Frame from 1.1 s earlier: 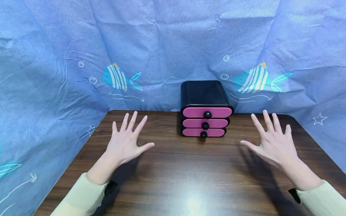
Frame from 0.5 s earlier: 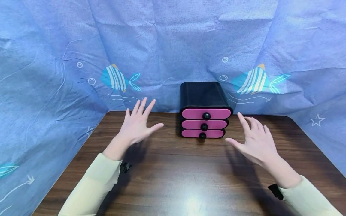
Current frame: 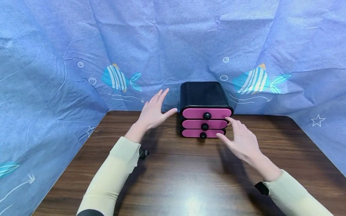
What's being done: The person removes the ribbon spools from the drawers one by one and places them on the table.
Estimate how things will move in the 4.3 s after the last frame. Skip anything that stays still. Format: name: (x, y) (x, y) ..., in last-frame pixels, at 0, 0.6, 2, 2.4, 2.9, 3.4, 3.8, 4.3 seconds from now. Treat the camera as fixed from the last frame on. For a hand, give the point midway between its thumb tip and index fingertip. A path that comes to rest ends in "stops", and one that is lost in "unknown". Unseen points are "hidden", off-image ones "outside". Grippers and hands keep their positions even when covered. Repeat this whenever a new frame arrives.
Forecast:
pink drawer with black knob: (207, 113) (207, 113) (207, 114) (208, 116) (209, 123) (211, 128) (211, 133) (211, 138)
left hand: (173, 98) (187, 94) unknown
right hand: (223, 126) (213, 122) (205, 118) (206, 121) (209, 129) (210, 135) (209, 140) (209, 146)

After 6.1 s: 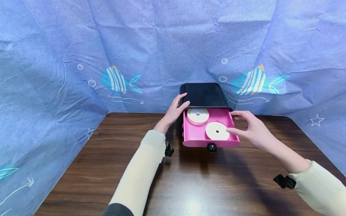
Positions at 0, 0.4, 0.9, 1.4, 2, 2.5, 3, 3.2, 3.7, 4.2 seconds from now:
magenta ribbon spool: (217, 132) (217, 132) (217, 132) (215, 130) (214, 130) (216, 126) (232, 120) (243, 118) (258, 119) (256, 126)
right hand: (231, 123) (218, 124) (214, 129) (213, 130) (211, 131) (213, 127) (230, 121) (241, 119) (256, 119) (253, 126)

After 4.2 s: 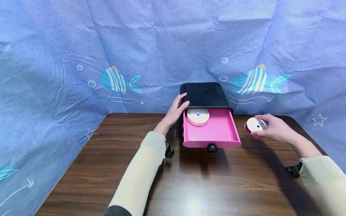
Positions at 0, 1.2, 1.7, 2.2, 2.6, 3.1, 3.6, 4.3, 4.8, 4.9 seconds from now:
magenta ribbon spool: (257, 127) (249, 139) (250, 142) stops
cream ribbon spool: (198, 116) (198, 116) (198, 116) (198, 116) (198, 116) (198, 116) (197, 124) (200, 125) (211, 122) (216, 121)
right hand: (255, 127) (247, 136) (253, 121) (234, 120) (213, 123) (207, 121) (201, 124) (200, 125) (212, 123) (216, 123)

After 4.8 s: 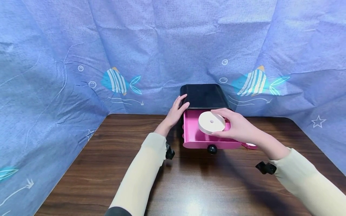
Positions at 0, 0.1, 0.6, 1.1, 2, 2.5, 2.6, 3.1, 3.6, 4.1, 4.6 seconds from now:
cream ribbon spool: (211, 123) (216, 122) (243, 123) (274, 129) (278, 136) (276, 140) (274, 141) (271, 141) stops
right hand: (213, 123) (217, 123) (245, 125) (277, 130) (280, 137) (278, 141) (277, 140) (274, 141) (273, 129) (253, 140) (230, 162)

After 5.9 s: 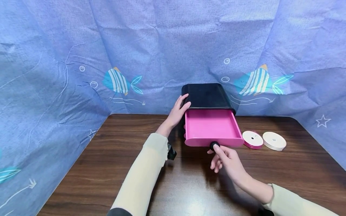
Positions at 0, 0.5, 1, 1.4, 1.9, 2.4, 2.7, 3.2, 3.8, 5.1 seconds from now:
pink drawer with black knob: (214, 141) (213, 131) (211, 121) (209, 117) stops
pink drawer with black knob: hidden hidden (206, 127) (206, 127) (206, 127) (206, 127) (206, 127) (207, 127) (207, 127) (210, 144)
right hand: (212, 150) (211, 138) (208, 127) (207, 121) (206, 121) (211, 130) (211, 134) (206, 132) (205, 131) (208, 150)

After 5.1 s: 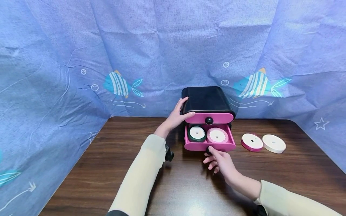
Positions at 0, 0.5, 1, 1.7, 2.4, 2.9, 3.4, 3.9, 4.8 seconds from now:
pink drawer with black knob: (210, 146) (210, 155) stops
pale pink ribbon spool: (217, 136) (217, 136) (217, 136) (217, 136) (217, 136) (217, 136) (219, 145) (219, 144) (222, 142)
right hand: (208, 152) (208, 162) (206, 167) (219, 144) (221, 135) (219, 143) (216, 145) (214, 145) (218, 142)

